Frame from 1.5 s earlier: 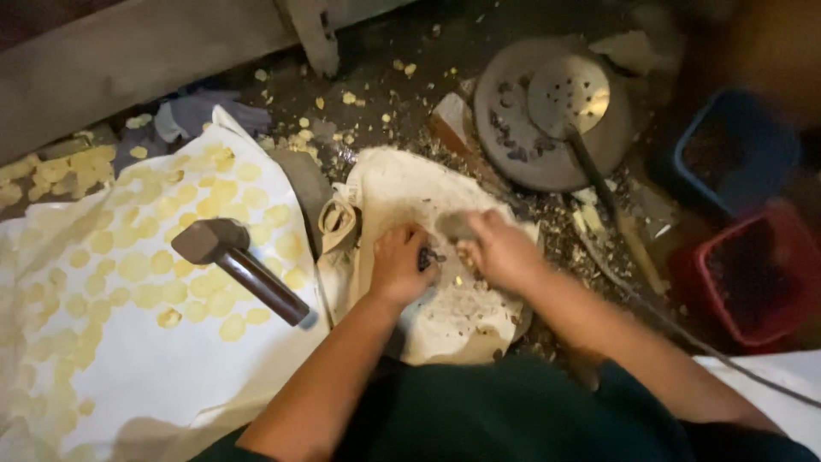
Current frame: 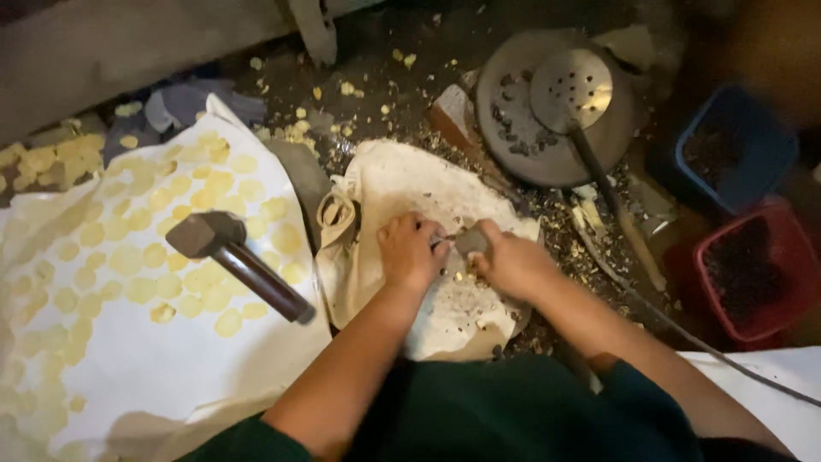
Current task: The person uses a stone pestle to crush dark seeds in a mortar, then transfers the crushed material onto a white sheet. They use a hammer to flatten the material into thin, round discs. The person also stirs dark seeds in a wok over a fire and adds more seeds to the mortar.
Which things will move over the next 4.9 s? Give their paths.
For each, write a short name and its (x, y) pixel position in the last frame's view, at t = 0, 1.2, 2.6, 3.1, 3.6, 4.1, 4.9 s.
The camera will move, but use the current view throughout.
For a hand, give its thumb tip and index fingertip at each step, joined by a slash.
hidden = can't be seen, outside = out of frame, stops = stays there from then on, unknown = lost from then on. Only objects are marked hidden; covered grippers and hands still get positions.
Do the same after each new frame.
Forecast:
round gray stone pestle: (472, 241) (447, 225) (440, 222) (428, 207) (435, 219) (478, 227) (460, 204)
left hand: (446, 247)/(437, 235) (426, 249)/(417, 231) (395, 228)/(398, 218) (392, 231)/(399, 226) (394, 240)/(396, 232) (404, 249)/(397, 239) (411, 220)/(423, 196)
right hand: (472, 264)/(475, 233) (450, 250)/(452, 221) (443, 242)/(443, 209) (428, 220)/(432, 193) (437, 241)/(436, 209) (478, 251)/(489, 217) (461, 230)/(464, 199)

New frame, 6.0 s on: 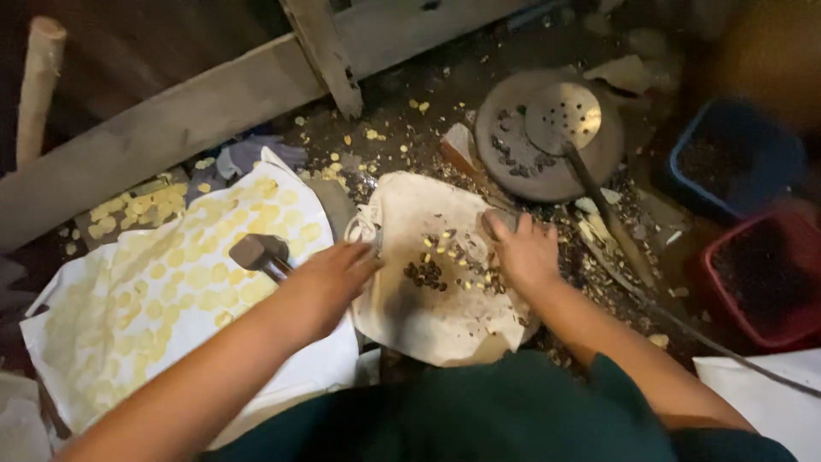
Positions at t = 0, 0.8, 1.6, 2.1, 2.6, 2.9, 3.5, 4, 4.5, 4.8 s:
round gray stone pestle: (498, 223) (505, 241) stops
handful of yellow seed kernels: (444, 245) (444, 245) (444, 245) (444, 245) (444, 244) (404, 252) (396, 265) (389, 275) (394, 279) (402, 272)
left hand: (357, 287)/(377, 267) (109, 456)/(108, 453) (437, 272)/(448, 286) (417, 261)/(421, 274) (422, 247)/(425, 242) (397, 241)/(402, 240) (428, 259)/(432, 253) (385, 260)/(398, 262) (398, 263)/(405, 250) (394, 246)/(405, 244)
right hand: (493, 249)/(489, 217) (492, 288)/(489, 278) (447, 289)/(447, 277) (465, 283)/(471, 279) (461, 273)/(463, 266) (447, 240)/(440, 234) (454, 260)/(452, 258) (433, 263)/(431, 253) (428, 258)/(426, 249) (420, 260)/(417, 227)

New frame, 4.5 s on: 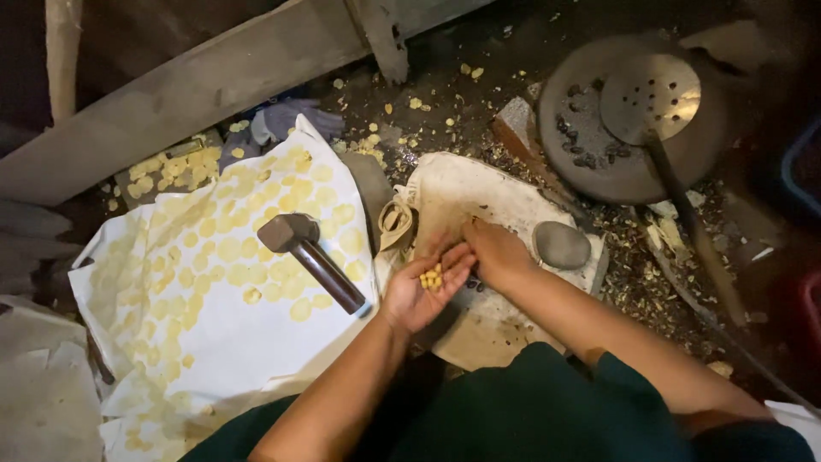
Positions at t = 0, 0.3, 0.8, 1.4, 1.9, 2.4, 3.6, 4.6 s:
square-headed hammer with dark handle: (309, 255) (309, 255) (309, 255) (250, 274) (158, 292) (193, 300) (185, 307) (313, 298)
handful of yellow seed kernels: (431, 277) (441, 270) (196, 289) hidden hidden hidden hidden hidden
left hand: (436, 257)/(446, 243) (434, 238)/(447, 237) (195, 265)/(199, 267) (204, 314)/(202, 308) (220, 310)/(213, 305) (181, 326)/(175, 321) (195, 347)/(151, 324) (196, 313)/(193, 305)
right hand: (470, 252)/(468, 241) (463, 261)/(464, 223) (332, 286)/(338, 250) (259, 293)/(281, 277) (186, 313)/(204, 321) (210, 312)/(231, 297) (198, 322)/(225, 302) (321, 313)/(342, 291)

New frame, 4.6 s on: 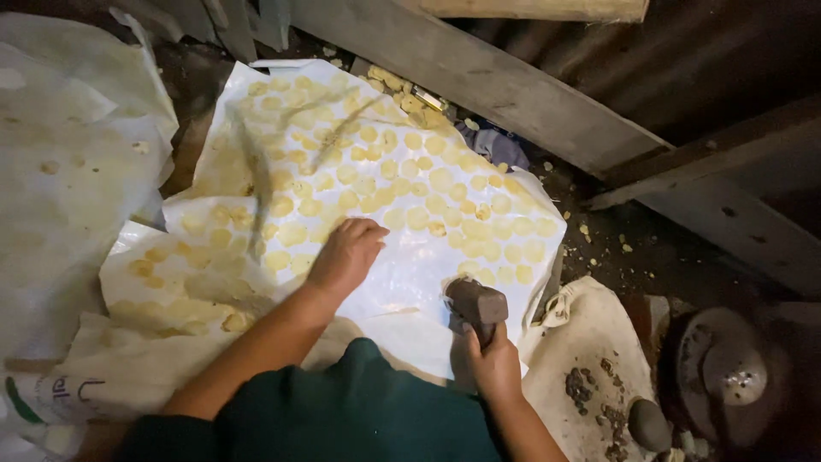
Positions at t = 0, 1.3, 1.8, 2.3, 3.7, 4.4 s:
square-headed hammer with dark handle: (480, 314) (465, 249) (461, 249) (490, 231) (487, 223) (423, 237)
left hand: (378, 239)/(383, 232) (391, 251)/(384, 219) (379, 243)/(380, 231) (412, 247)/(406, 241) (385, 247)/(388, 220) (352, 249)/(349, 242)
right hand: (469, 329)/(488, 324) (448, 264)/(468, 265) (448, 263)/(466, 268) (473, 249)/(481, 257) (456, 250)/(458, 253) (410, 257)/(434, 256)

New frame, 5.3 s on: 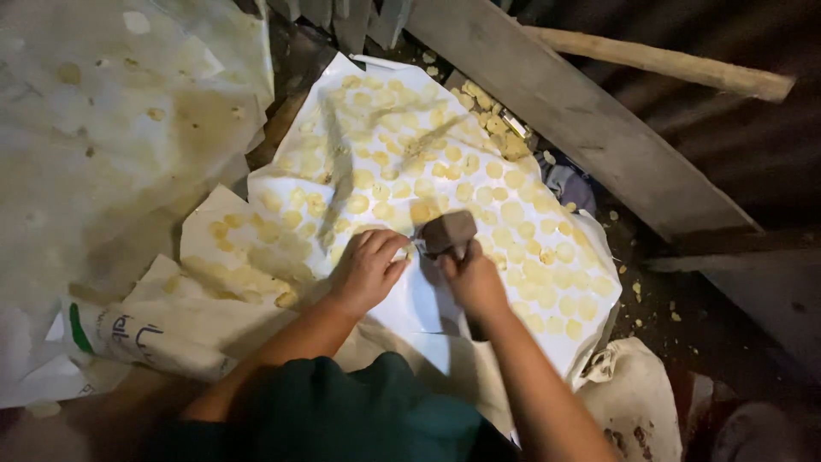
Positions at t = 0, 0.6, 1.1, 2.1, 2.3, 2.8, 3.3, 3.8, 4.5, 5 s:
square-headed hammer with dark handle: (452, 244) (483, 283) (488, 312) (517, 273) (542, 279) (489, 265) (489, 266) (454, 280) (482, 253) (426, 261)
left hand: (404, 262)/(405, 241) (406, 258)/(410, 241) (363, 210)/(367, 208) (438, 264)/(432, 266) (428, 258)/(430, 256) (418, 248)/(421, 243) (422, 262)/(431, 246) (388, 258)/(391, 247) (405, 260)/(410, 228) (363, 270)/(359, 244)
right hand: (443, 258)/(463, 254) (469, 297)/(491, 295) (476, 326)/(501, 316) (498, 292)/(510, 293) (503, 301)/(507, 290) (468, 282)/(485, 289) (479, 285)/(493, 286) (443, 299)/(468, 297) (469, 279)/(483, 280) (423, 292)/(446, 281)

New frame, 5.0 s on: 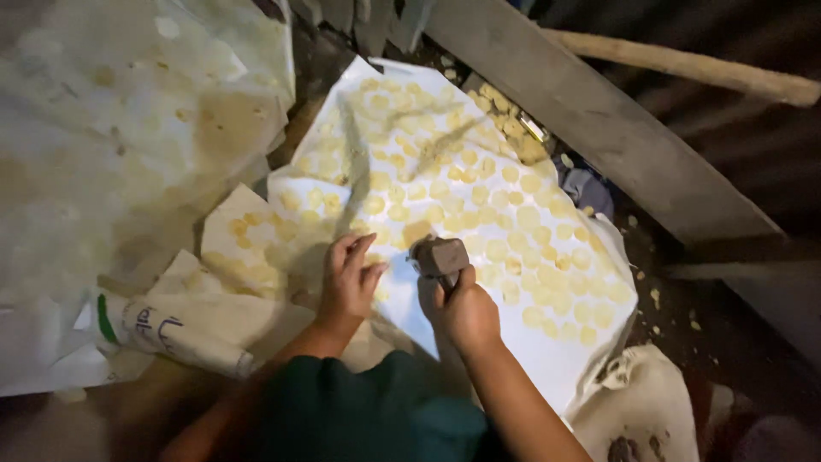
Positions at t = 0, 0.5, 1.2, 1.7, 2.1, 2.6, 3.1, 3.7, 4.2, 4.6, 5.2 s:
square-headed hammer with dark handle: (443, 264) (438, 266) (410, 277) (425, 263) (470, 328) (541, 328) (557, 347) stops
white sheet covered with yellow discs: (434, 223) (434, 223) (434, 223) (434, 223) (461, 237) (443, 212) (472, 200) stops
left hand: (380, 272)/(377, 246) (380, 277)/(379, 269) (347, 252)/(351, 225) (324, 242)/(330, 215) (455, 241)/(465, 214) (479, 230)/(482, 192) (481, 273)/(498, 220) outside outside outside outside
right hand: (438, 296)/(462, 285) (436, 289)/(460, 285) (407, 301)/(429, 289) (420, 292)/(445, 281) (461, 350)/(485, 339) (529, 352)/(549, 352) (647, 439)/(658, 437) outside outside outside outside

